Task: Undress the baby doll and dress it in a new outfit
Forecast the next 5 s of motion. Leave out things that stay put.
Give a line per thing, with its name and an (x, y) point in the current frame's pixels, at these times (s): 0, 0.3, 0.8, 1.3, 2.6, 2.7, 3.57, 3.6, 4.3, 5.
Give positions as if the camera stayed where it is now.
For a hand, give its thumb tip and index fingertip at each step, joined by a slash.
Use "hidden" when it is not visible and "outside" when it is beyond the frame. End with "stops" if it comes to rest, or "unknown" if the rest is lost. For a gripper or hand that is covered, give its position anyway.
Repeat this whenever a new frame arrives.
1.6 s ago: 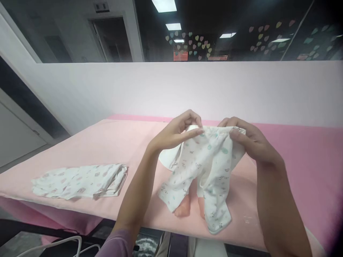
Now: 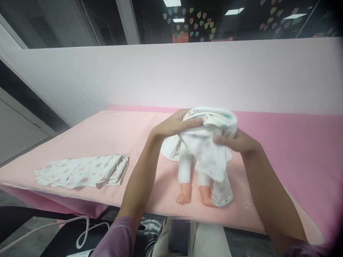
white patterned baby pants: (208, 143) (208, 140) (210, 153) (187, 198) (205, 186) (205, 181) (202, 174) (202, 174) (206, 179) (206, 180)
left hand: (208, 126)/(200, 125) (206, 120)/(202, 119) (205, 146)/(198, 148) (183, 203)/(180, 190) (210, 181)/(203, 171) (210, 172)/(205, 167) (205, 158)/(205, 158) (205, 158)/(205, 158) (205, 180)/(208, 169) (207, 170)/(206, 164)
right hand: (212, 142)/(197, 136) (215, 146)/(201, 134) (220, 162)/(205, 152) (197, 198)/(197, 188) (216, 183)/(215, 172) (218, 179)/(214, 171) (213, 171)/(205, 163) (214, 172)/(205, 162) (207, 188)/(205, 166) (211, 193)/(200, 172)

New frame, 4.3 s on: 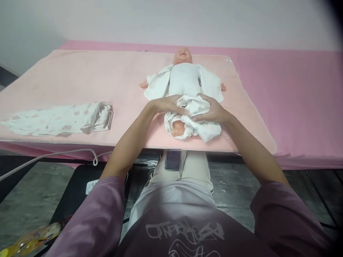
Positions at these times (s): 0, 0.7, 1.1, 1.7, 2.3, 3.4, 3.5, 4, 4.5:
left hand: (190, 115)/(195, 109) (193, 105)/(194, 104) (191, 110)/(193, 109) (198, 112)/(200, 104) (192, 99)/(189, 107) (191, 119)/(194, 112) (190, 117)/(195, 111) (189, 123)/(194, 115) (184, 113)/(187, 113)
right hand: (192, 122)/(192, 105) (196, 127)/(187, 113) (196, 108)/(194, 101) unknown

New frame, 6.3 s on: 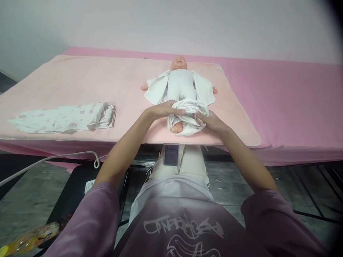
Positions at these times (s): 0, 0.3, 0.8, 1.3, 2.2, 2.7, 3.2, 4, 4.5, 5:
white patterned baby pants: (189, 116) (192, 120) (196, 124) (197, 125) (193, 118) (186, 119) (186, 118) (184, 116) (183, 116) (186, 111)
left hand: (188, 115)/(185, 115) (190, 120)/(187, 120) (195, 125)/(195, 117) (188, 128)/(195, 118) (194, 120)/(188, 114) (183, 104)/(173, 107) (176, 112)/(172, 115) (169, 88)/(165, 97) (178, 97)/(170, 100) (171, 82)/(168, 94)
right hand: (194, 113)/(191, 118) (194, 123)/(195, 118) (201, 130)/(204, 125) (203, 129)/(201, 125) (192, 106)/(194, 107) (193, 103)/(198, 111) (192, 93)/(186, 103) (187, 88)/(193, 96) (178, 91)/(187, 97) unknown

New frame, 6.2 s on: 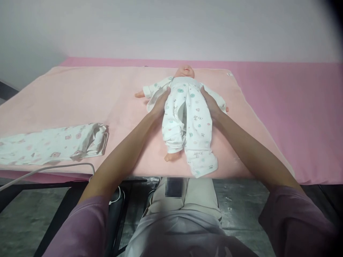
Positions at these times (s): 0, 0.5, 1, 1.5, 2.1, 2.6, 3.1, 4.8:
left hand: (170, 86)/(174, 97) (173, 74)/(166, 85) (166, 141)/(163, 136) (166, 162)/(165, 160) (180, 195)/(168, 174) (180, 194)/(169, 174) (148, 180)/(148, 176) unknown
right hand: (201, 86)/(195, 100) (191, 77)/(198, 87) (189, 153)/(186, 153) (191, 158)/(188, 158) (178, 176)/(184, 172) (180, 174)/(184, 173) (214, 219)/(210, 220) unknown

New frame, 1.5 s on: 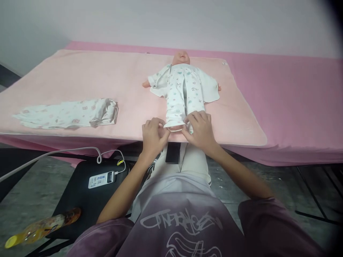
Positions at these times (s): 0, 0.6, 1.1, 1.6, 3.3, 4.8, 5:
left hand: (167, 129)/(165, 126) (177, 164)/(167, 148) (177, 164)/(167, 148) (153, 137)/(153, 133) unknown
right hand: (186, 124)/(184, 124) (176, 149)/(181, 148) (177, 147)/(181, 148) (200, 156)/(198, 160) unknown

